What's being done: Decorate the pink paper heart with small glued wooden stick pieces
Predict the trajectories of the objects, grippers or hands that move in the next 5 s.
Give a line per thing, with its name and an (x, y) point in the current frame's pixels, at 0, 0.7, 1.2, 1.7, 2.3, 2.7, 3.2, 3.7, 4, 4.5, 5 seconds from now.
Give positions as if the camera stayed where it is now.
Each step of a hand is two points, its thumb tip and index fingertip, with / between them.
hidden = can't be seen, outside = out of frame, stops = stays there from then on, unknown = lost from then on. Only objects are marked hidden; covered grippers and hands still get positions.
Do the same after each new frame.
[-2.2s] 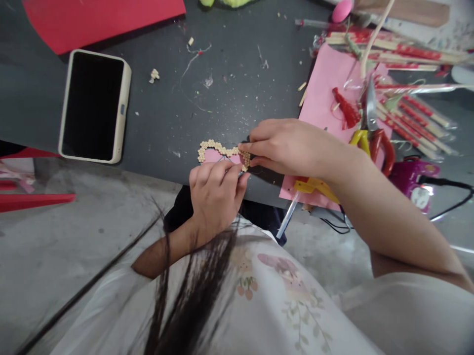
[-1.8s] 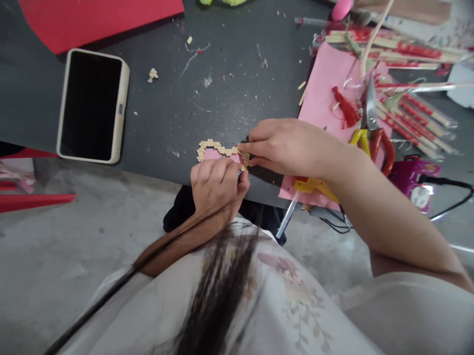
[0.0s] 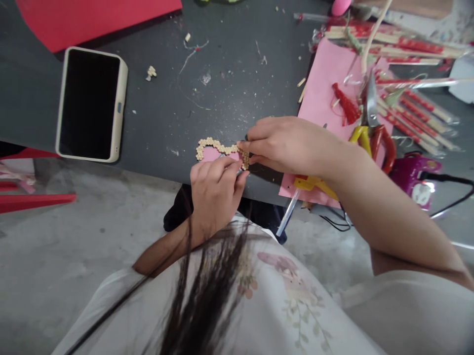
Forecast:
left hand: (246, 172)/(241, 166) (244, 172)/(242, 169) (241, 183)/(244, 171) (242, 183)/(248, 172) (240, 185)/(245, 171) (237, 187)/(242, 177) (237, 184)/(246, 171) (241, 182)/(246, 171) (247, 172)/(240, 167) (244, 171)/(239, 169) (244, 172)/(240, 170)
right hand: (247, 157)/(248, 159) (248, 157)/(246, 157) (250, 155)/(243, 152) (247, 157)/(243, 155) (248, 156)/(243, 152) (251, 154)/(245, 150) (250, 156)/(245, 152) (249, 156)/(244, 153) (250, 157)/(245, 154) (248, 159)/(244, 154) (314, 152)/(305, 152)

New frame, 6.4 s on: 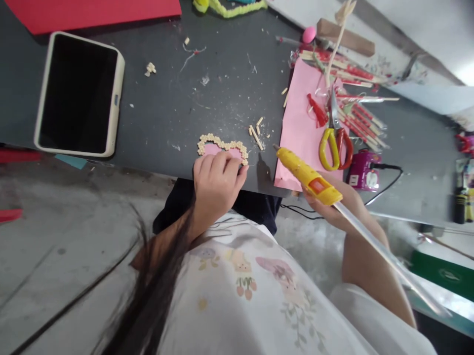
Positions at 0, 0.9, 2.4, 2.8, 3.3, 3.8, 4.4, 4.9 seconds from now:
yellow hot glue gun: (307, 177) (267, 194) (269, 191) (273, 191) (293, 182) (297, 159) (296, 172) (296, 172)
right hand: (303, 194)/(297, 186) (272, 207)/(268, 193) (274, 206)/(270, 194) (277, 207)/(271, 191) (291, 200)/(287, 190) (294, 177)/(307, 160) (267, 150)/(254, 148) (253, 147)/(247, 155)

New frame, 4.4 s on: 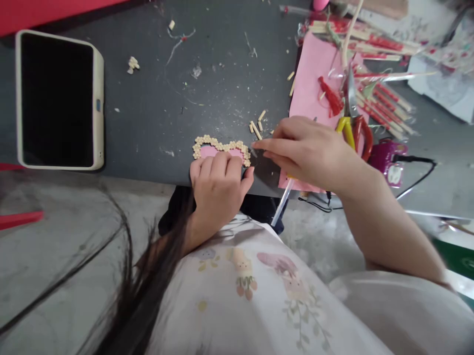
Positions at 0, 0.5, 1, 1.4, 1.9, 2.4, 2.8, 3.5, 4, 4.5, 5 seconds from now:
right hand: (271, 151)/(256, 148) (254, 147)/(249, 155) (254, 149)/(251, 156) (254, 149)/(249, 156) (253, 150)/(249, 157) (252, 151)/(246, 157) (252, 150)/(246, 152) (252, 150)/(242, 146) (248, 150)/(242, 151) stops

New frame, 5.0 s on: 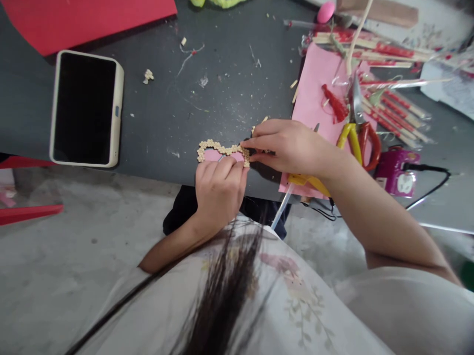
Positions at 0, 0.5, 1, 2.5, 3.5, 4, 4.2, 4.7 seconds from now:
pink paper heart with wooden stick border: (223, 155) (224, 157) (225, 164) (224, 164) (227, 165) (232, 161) (232, 161) (225, 164)
left hand: (246, 168)/(243, 168) (246, 173)/(243, 167) (206, 168)/(205, 134) (207, 169)/(207, 142) (212, 171)/(217, 148) (237, 174)/(244, 170) (241, 175)/(248, 170) (216, 170)/(224, 165)
right hand: (250, 155)/(245, 155) (260, 147)/(244, 145) (248, 175)/(242, 143) (246, 166)/(239, 144) (247, 166)/(240, 144) (248, 164)/(239, 147) (248, 163)/(239, 149) (275, 157)/(263, 140)

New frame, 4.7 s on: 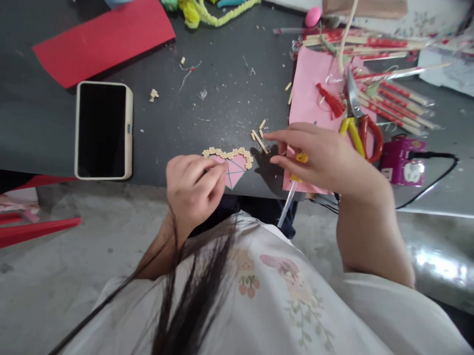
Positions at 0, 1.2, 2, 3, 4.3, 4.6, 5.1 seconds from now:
yellow hot glue gun: (301, 161) (321, 147) stops
left hand: (221, 175)/(228, 169) (204, 198)/(213, 192) (204, 155)/(205, 146) (203, 171)/(219, 149) (205, 180)/(215, 153) (207, 173)/(216, 155) (240, 162)/(247, 159)
right hand: (275, 158)/(263, 142) (318, 168)/(326, 161) (244, 152)/(243, 149) (253, 165)/(238, 150) (254, 166)/(237, 146) (262, 164)/(252, 152) (247, 167)/(252, 168)

